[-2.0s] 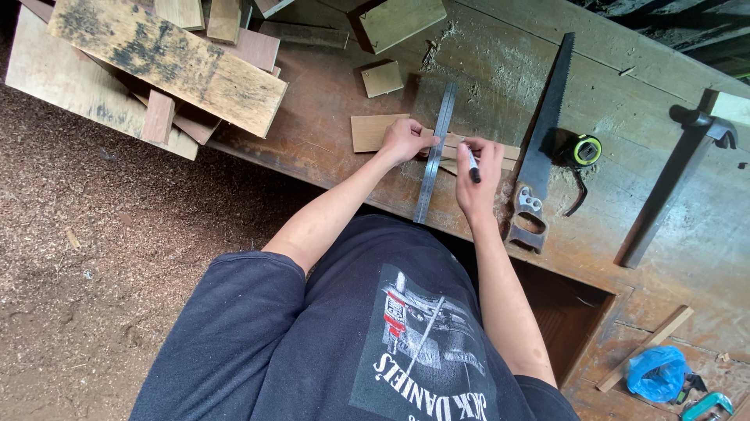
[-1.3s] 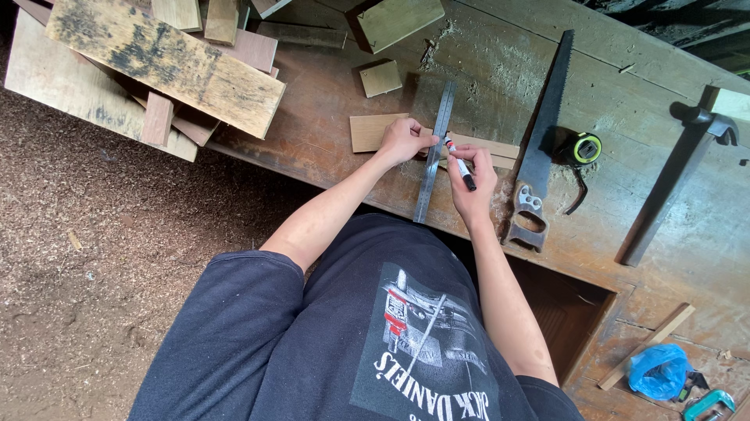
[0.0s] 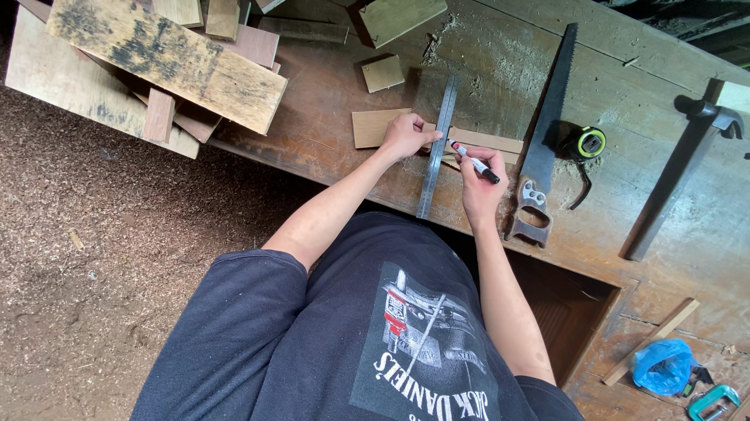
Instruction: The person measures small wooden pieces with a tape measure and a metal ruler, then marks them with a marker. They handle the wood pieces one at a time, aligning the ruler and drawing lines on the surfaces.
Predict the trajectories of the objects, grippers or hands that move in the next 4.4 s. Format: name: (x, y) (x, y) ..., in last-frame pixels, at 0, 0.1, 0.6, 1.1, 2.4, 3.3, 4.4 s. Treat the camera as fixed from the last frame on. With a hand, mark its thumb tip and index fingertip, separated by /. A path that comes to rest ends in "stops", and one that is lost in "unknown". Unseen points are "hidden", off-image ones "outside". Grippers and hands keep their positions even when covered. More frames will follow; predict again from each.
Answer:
white marker with black cap: (475, 163) (472, 163) (466, 170) (469, 185) (443, 188) (442, 181) (440, 180)
right hand: (465, 157)/(470, 156) (463, 157)/(467, 156) (459, 166)/(463, 162) (465, 174)/(463, 170) (434, 189)/(451, 184) (433, 182)/(450, 180) (432, 179)/(447, 186)

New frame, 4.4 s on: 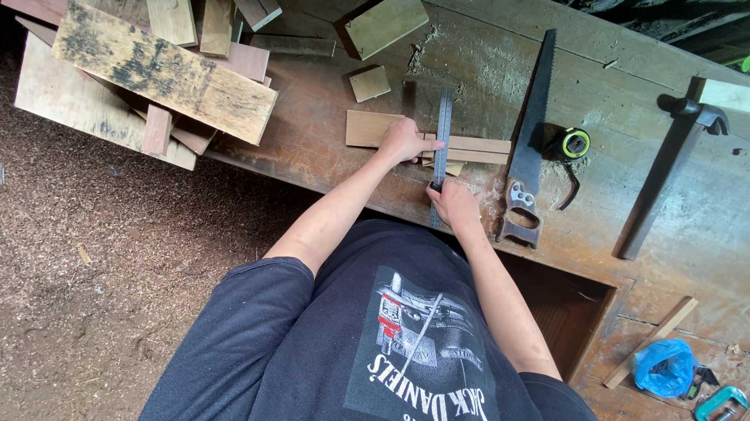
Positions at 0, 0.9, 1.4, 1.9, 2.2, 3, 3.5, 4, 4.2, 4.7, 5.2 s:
white marker with black cap: (436, 187) (471, 154) (466, 159) (465, 170) (467, 178) (471, 178) (469, 174) (471, 177) (473, 178) (479, 179) (487, 185)
left hand: (442, 147)/(418, 148) (442, 146)/(414, 151) (441, 147)/(415, 149) (442, 147)/(415, 150) (441, 147)/(415, 147) (441, 146)/(415, 150) (441, 148)/(425, 114) (429, 166)/(440, 143) (426, 164)/(442, 142) (426, 163)/(447, 140) (440, 178)/(452, 139)
right hand: (427, 187)/(443, 193) (465, 154)/(468, 149) (461, 158)/(463, 155) (461, 169)/(462, 166) (461, 177)/(462, 174) (466, 179)/(467, 175) (464, 175)/(466, 170) (465, 178)/(468, 172) (465, 180)/(468, 173) (472, 180)/(475, 173) (479, 186)/(482, 179)

